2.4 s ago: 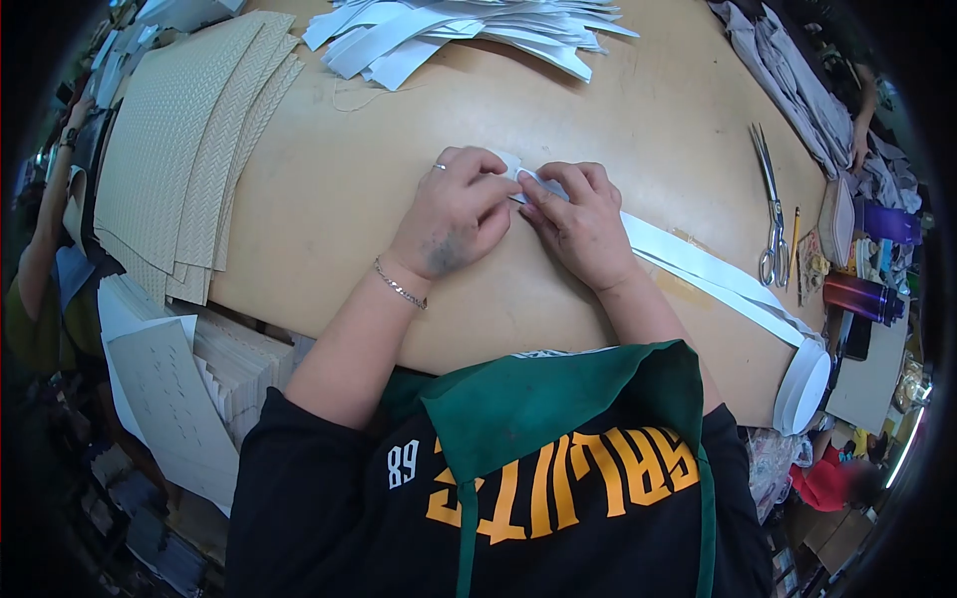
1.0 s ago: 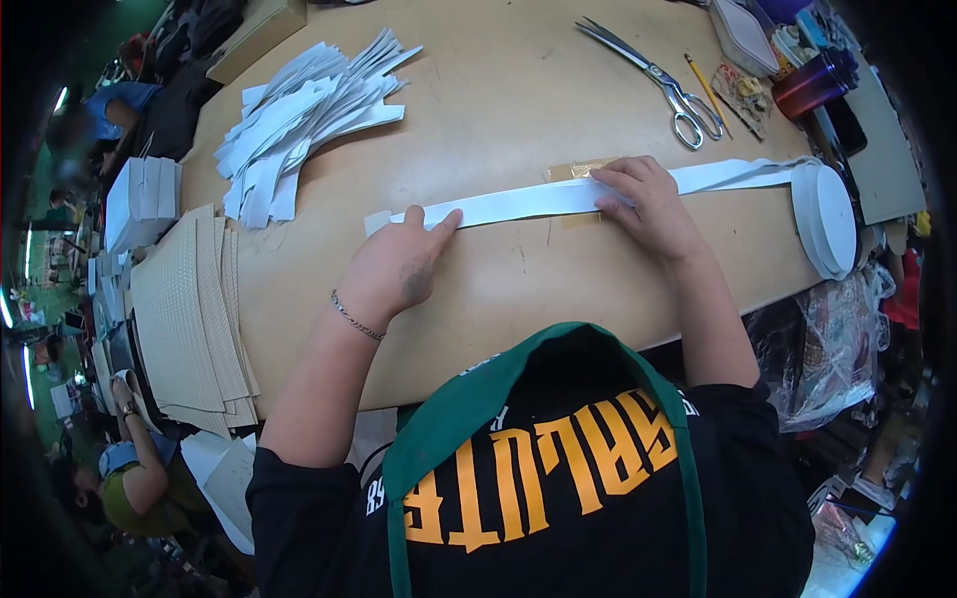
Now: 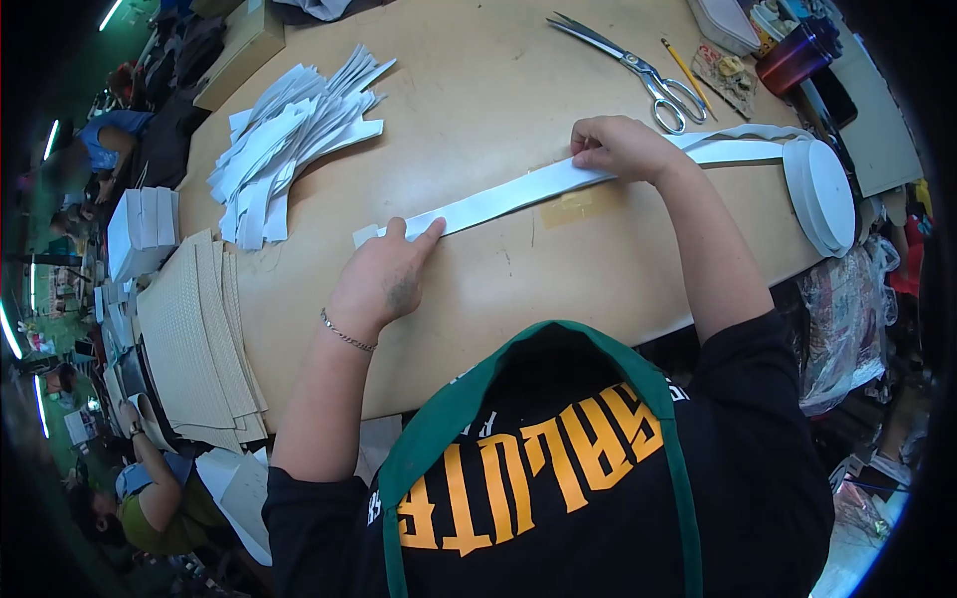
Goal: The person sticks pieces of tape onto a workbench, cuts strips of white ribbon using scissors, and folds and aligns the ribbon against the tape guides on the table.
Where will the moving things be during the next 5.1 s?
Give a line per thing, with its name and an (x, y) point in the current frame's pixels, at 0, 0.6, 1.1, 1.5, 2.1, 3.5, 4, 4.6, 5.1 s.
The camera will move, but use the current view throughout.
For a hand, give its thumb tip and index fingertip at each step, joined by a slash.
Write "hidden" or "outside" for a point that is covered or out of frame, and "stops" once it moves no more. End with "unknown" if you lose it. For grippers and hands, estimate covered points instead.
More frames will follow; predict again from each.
long white ribbon: (568, 176) (598, 185) (566, 189) (543, 187) (546, 190) (560, 188) (565, 187) (561, 185) (541, 191)
left hand: (403, 272)/(436, 224) (401, 276)/(435, 225) (401, 276)/(434, 225) (402, 274)/(433, 223) (405, 276)/(435, 223) (403, 278)/(431, 227) (411, 271)/(431, 226) (477, 261)/(483, 210) (485, 267)/(481, 214)
right hand: (580, 162)/(584, 152) (665, 171)/(678, 164) (688, 160)/(704, 140) (541, 219)/(529, 204) (534, 231)/(521, 212) (515, 267)/(529, 200) unknown

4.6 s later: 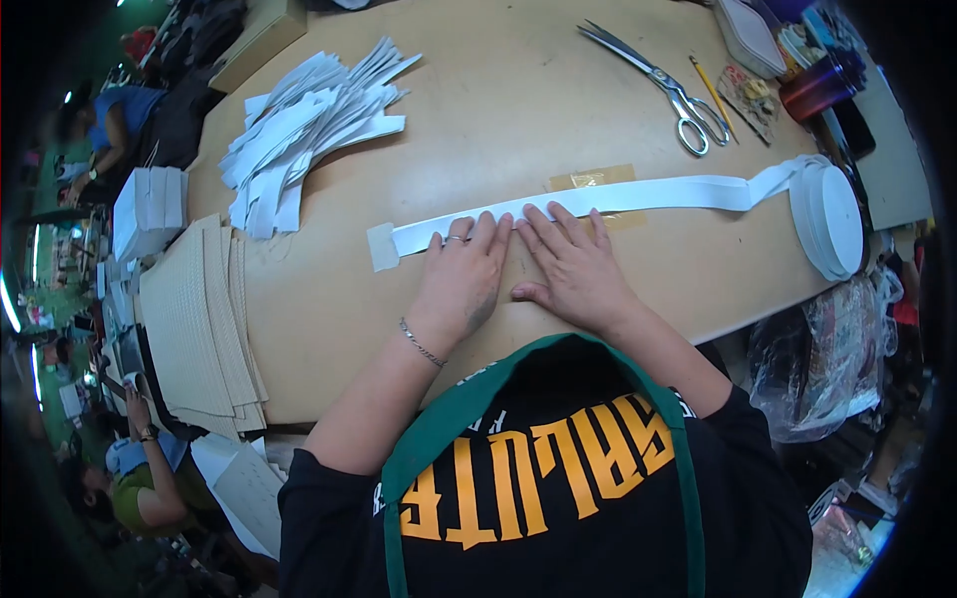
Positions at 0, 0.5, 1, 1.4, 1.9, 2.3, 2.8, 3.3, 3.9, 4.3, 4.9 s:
long white ribbon: (583, 199) (562, 204) (555, 206) (526, 206) (535, 206) (571, 203) (558, 208) (552, 215) (551, 214) (553, 212) (558, 192)
left hand: (492, 268)/(503, 218) (501, 275)/(500, 222) (405, 255)/(389, 224) (412, 247)/(394, 223) (416, 242)/(392, 211) (410, 243)/(394, 215) (412, 250)/(392, 216) (410, 240)/(397, 210) (408, 237)/(399, 212) (401, 232)/(408, 222) (381, 227)/(386, 222)

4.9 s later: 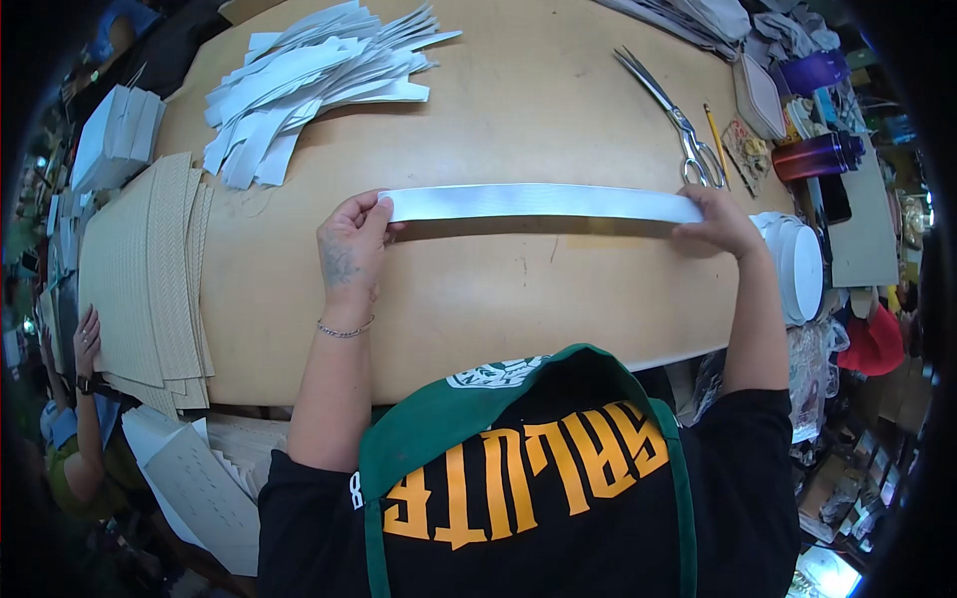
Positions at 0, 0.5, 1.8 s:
long white ribbon: (576, 200) (589, 197) (557, 212)
left hand: (386, 197)/(389, 193) (391, 204)/(394, 198) (376, 245)/(373, 237)
right hand: (679, 234)/(677, 204) (491, 233)/(490, 201) (427, 230)/(423, 221)

